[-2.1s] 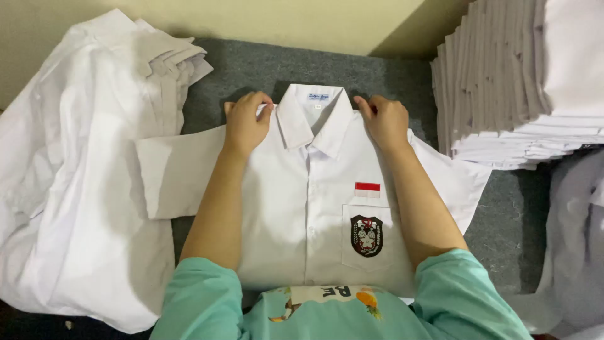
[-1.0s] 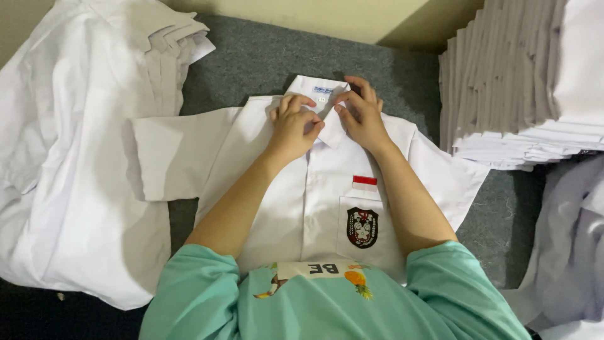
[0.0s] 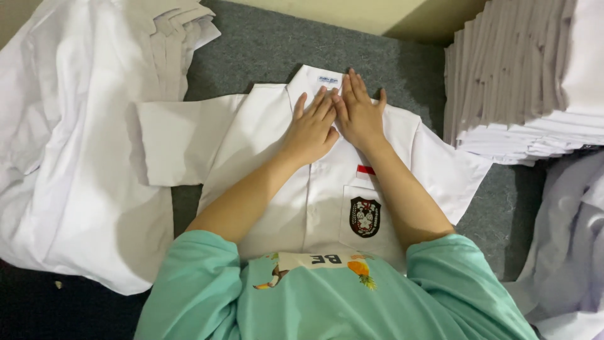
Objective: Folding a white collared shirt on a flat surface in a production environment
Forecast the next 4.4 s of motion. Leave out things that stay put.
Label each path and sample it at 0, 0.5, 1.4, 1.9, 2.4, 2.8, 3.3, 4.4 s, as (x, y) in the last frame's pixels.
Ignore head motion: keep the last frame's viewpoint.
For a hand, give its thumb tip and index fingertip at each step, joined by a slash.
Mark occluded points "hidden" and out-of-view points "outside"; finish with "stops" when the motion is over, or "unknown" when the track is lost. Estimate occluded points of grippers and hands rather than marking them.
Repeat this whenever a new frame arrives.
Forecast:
left hand: (332, 131)/(340, 102) (204, 111)/(192, 86) (152, 160)/(123, 142) (144, 156)/(106, 132) (220, 148)/(208, 121) (247, 140)/(243, 114) (256, 145)/(252, 118) (416, 168)/(421, 134)
right hand: (335, 98)/(345, 77) (308, 105)/(311, 72) (264, 121)/(266, 94) (206, 181)/(194, 149) (226, 138)/(229, 110) (246, 202)/(244, 163) (260, 202)/(258, 164) (498, 172)/(503, 177)

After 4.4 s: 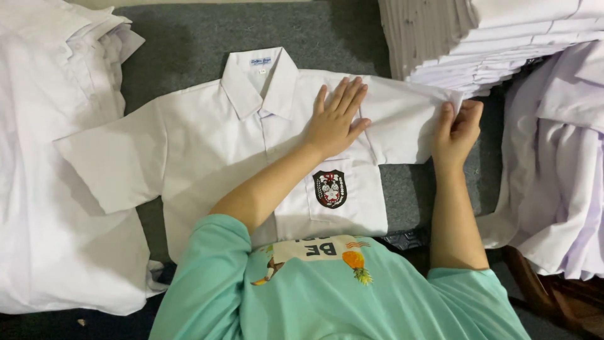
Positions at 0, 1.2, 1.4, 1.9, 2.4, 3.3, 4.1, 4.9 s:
left hand: (369, 123)/(366, 87) (372, 139)/(378, 99) (376, 155)/(377, 97) (385, 159)/(376, 98) (382, 163)/(374, 98) (284, 74)/(271, 77) (281, 64)/(276, 64) (284, 50)/(278, 59)
right hand: (451, 105)/(458, 109) (359, 131)/(365, 102) (378, 128)/(384, 105) (414, 127)/(449, 110) (396, 137)/(410, 115) (298, 125)/(299, 91) (305, 92)/(309, 67) (296, 101)/(307, 66)

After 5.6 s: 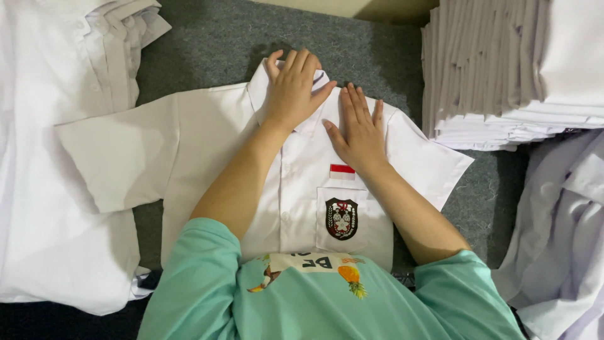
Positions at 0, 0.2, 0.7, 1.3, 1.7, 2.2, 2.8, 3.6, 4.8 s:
left hand: (334, 79)/(317, 73) (329, 76)/(321, 72) (329, 80)/(334, 78) (334, 86)/(328, 85) (332, 86)/(328, 86) (331, 86)/(327, 86) (325, 88)/(318, 61) (293, 111)/(286, 111) (268, 103)/(282, 112)
right hand: (327, 122)/(344, 89) (328, 121)/(345, 88) (327, 121)/(348, 88) (336, 123)/(363, 94) (326, 132)/(345, 98) (358, 127)/(391, 103) (301, 189)/(297, 151) (287, 171)/(282, 146) (289, 175)/(274, 150)

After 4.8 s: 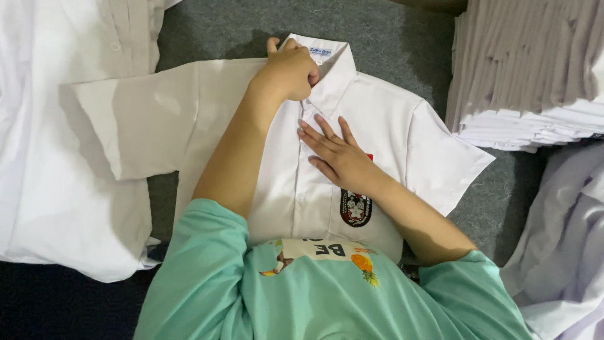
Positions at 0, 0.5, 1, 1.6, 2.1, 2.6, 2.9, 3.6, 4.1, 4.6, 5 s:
left hand: (294, 83)/(308, 94) (315, 95)/(309, 103) (323, 97)/(302, 93) (321, 97)/(311, 95) (294, 57)/(288, 37) (301, 27)/(284, 46) (298, 28)/(289, 47) (302, 20)/(280, 49) (293, 8)/(271, 38) (296, 31)/(298, 41) (291, 30)/(294, 36)
right hand: (312, 159)/(300, 133) (334, 142)/(319, 132) (308, 171)/(300, 147) (311, 165)/(296, 145) (329, 142)/(317, 127) (321, 133)/(315, 124) (302, 103)/(304, 105) (307, 85)/(311, 82) (313, 73)/(316, 62) (352, 49)/(350, 38) (356, 44)/(352, 48)

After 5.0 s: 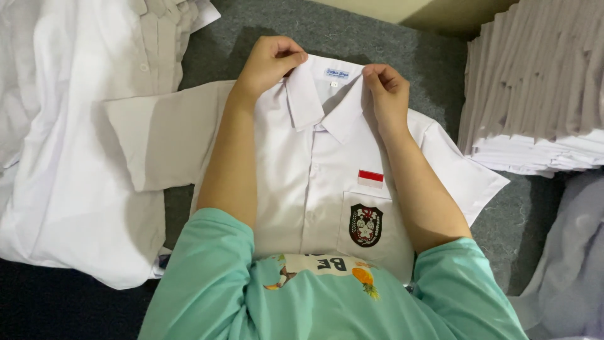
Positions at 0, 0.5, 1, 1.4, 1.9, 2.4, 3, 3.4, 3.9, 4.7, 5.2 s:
right hand: (366, 69)/(363, 73) (371, 68)/(365, 73) (329, 84)/(335, 54) (315, 62)/(322, 71) (307, 64)/(308, 60) (309, 53)/(306, 63) (310, 54)/(305, 58) (310, 49)/(307, 59) (363, 69)/(362, 72) (362, 74)/(357, 76) (363, 70)/(357, 72)

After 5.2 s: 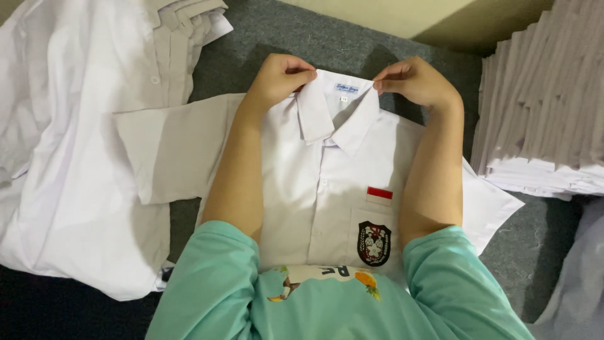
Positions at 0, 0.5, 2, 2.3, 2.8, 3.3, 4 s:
left hand: (315, 74)/(319, 75) (314, 70)/(319, 73) (241, 102)/(239, 99) (240, 100)/(239, 98) (236, 98)/(237, 96) (238, 92)/(235, 91) (233, 92)/(233, 89)
right hand: (376, 87)/(370, 88) (375, 85)/(371, 88) (229, 305)/(209, 273) (258, 290)/(259, 247) (383, 249)/(386, 231) (399, 256)/(418, 234) (440, 260)/(441, 263)

